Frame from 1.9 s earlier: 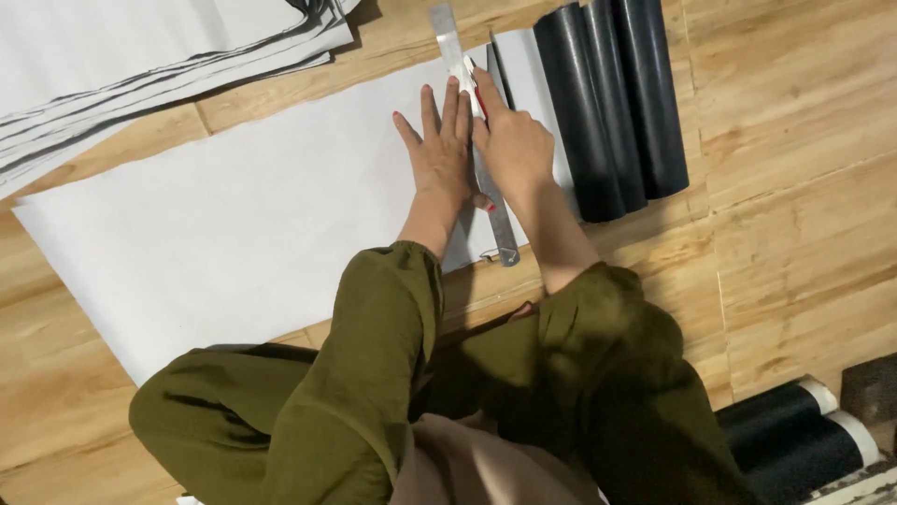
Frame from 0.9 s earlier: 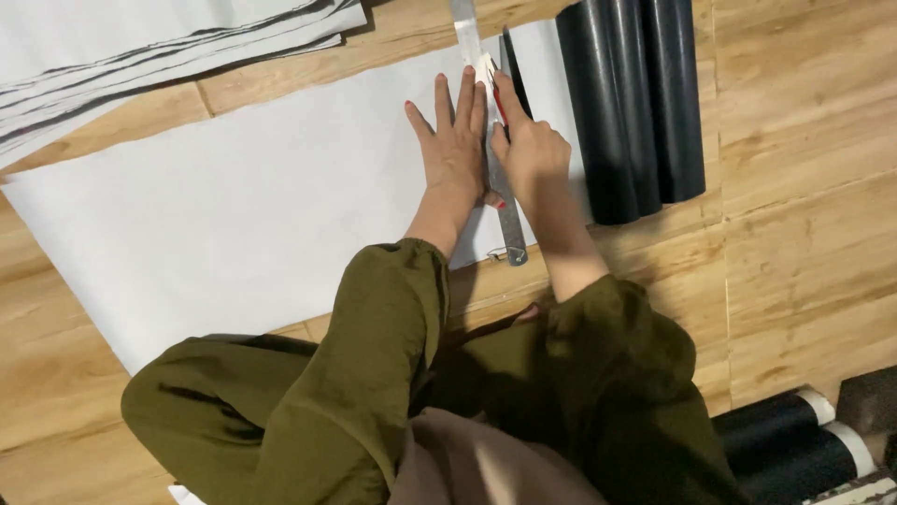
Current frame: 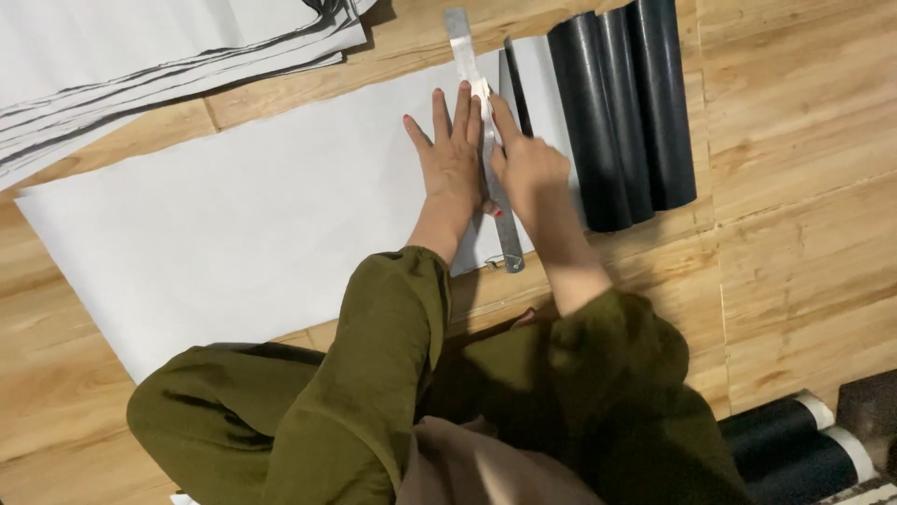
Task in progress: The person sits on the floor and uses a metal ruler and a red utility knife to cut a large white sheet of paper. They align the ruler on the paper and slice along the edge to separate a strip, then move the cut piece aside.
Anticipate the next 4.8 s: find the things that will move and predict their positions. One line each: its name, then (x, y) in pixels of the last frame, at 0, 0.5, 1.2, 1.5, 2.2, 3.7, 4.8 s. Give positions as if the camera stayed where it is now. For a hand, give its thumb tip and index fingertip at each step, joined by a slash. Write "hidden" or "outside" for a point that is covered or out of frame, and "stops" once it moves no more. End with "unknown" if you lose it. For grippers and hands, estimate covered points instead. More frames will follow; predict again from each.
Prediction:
metal ruler: (486, 140) (488, 144) (489, 147) (491, 146) (486, 139) (450, 191) (450, 191)
red utility knife: (495, 126) (507, 175) (529, 257) (517, 222) (505, 164) (674, 318) (674, 318)
long white paper sheet: (262, 222) (262, 222) (262, 222) (262, 222) (262, 222) (247, 199) (260, 199)
left hand: (492, 212)/(476, 99) (492, 209)/(475, 96) (497, 214)/(477, 96) (493, 211)/(477, 94) (491, 205)/(475, 93) outside/(15, 299) (27, 313)/(31, 314)
right hand: (497, 144)/(493, 99) (511, 210)/(509, 164) (535, 297)/(533, 254) (521, 259)/(524, 217) (513, 207)/(508, 157) (500, 261)/(541, 224) (609, 166)/(597, 140)

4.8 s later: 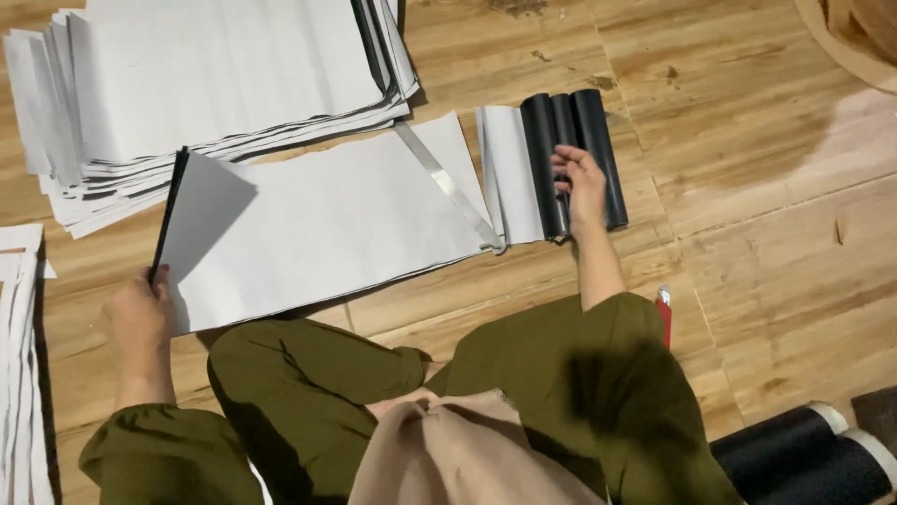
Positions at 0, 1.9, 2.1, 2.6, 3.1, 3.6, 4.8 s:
metal ruler: (448, 187) (448, 187) (448, 171) (438, 183) (432, 201) stops
long white paper sheet: (325, 222) (310, 217) (310, 217) (310, 217) (310, 217) (298, 243) (242, 269)
left hand: (161, 271)/(158, 279) (408, 210)/(404, 177) (490, 220)/(492, 189) (490, 229)/(484, 199) (424, 198)/(410, 159) (165, 244)/(145, 264) (80, 299)/(70, 306)
right hand: (570, 165)/(559, 149) (500, 195)/(490, 187) (525, 190)/(527, 169) (509, 206)/(506, 180) (505, 191)/(502, 174) (490, 170)/(488, 150) (482, 168)/(481, 145)

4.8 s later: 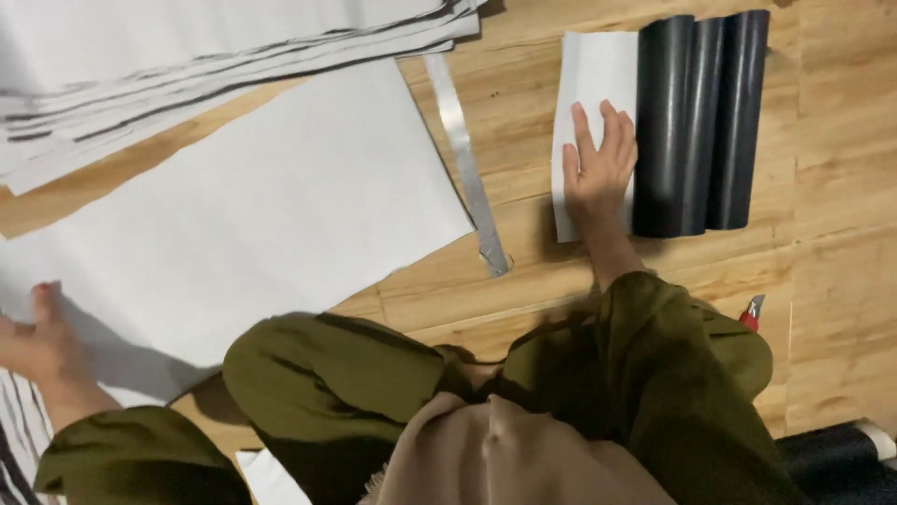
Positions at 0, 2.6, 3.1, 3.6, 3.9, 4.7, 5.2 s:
metal ruler: (465, 161) (837, 138) (848, 314) (797, 372) stops
long white paper sheet: (238, 224) hidden hidden (776, 167) (782, 168) (792, 127) (866, 180)
black roll with white backing: (664, 126) (664, 126) (664, 126) (664, 126) (681, 40) (560, 135) (391, 203)
slim black roll with white backing: (701, 123) (701, 123) (701, 123) (701, 123) (714, 35) (595, 139) (429, 199)
black roll with white backing: (739, 119) (739, 119) (739, 119) (739, 119) (758, 33) (627, 237) (476, 199)
right hand: (570, 142)/(577, 106) (823, 267)/(839, 255) outside/(865, 319) (796, 275)/(806, 271) (788, 255)/(821, 282) (761, 169)/(797, 211) (598, 194)/(613, 159)

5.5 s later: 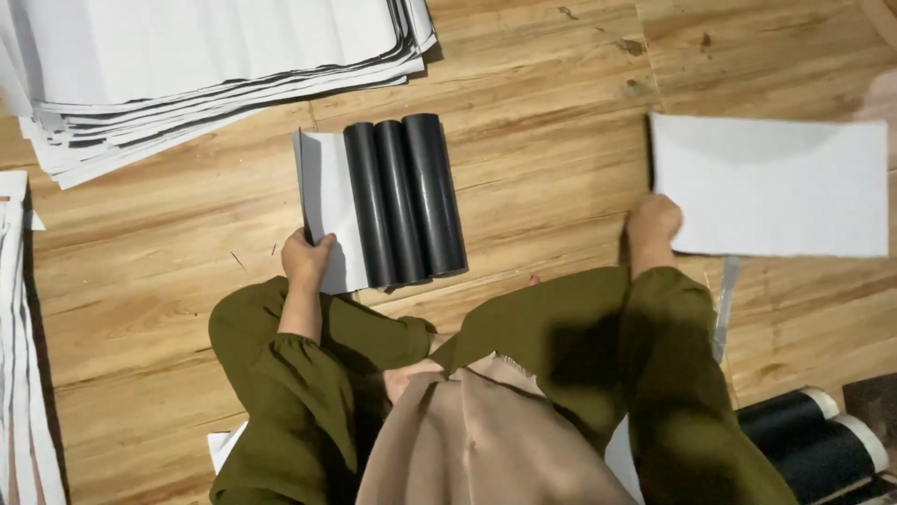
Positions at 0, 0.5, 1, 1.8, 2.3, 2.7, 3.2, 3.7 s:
long white paper sheet: (771, 187) (797, 260) stops
black roll with white backing: (370, 205) (375, 203) (383, 203) (383, 203) (383, 203) (383, 203) (383, 203) (387, 186)
slim black roll with white backing: (401, 201) (407, 198) (442, 191) (447, 188) (540, 160) (674, 140) stops
black roll with white backing: (435, 195) (432, 178) (549, 161) (714, 127) stops
right hand: (645, 207)/(644, 213) (420, 210)/(415, 178) (585, 195)/(598, 173) (410, 240)/(408, 215) (553, 195)/(566, 162) (638, 195)/(662, 182) (573, 189)/(590, 169) (390, 240)/(376, 214)

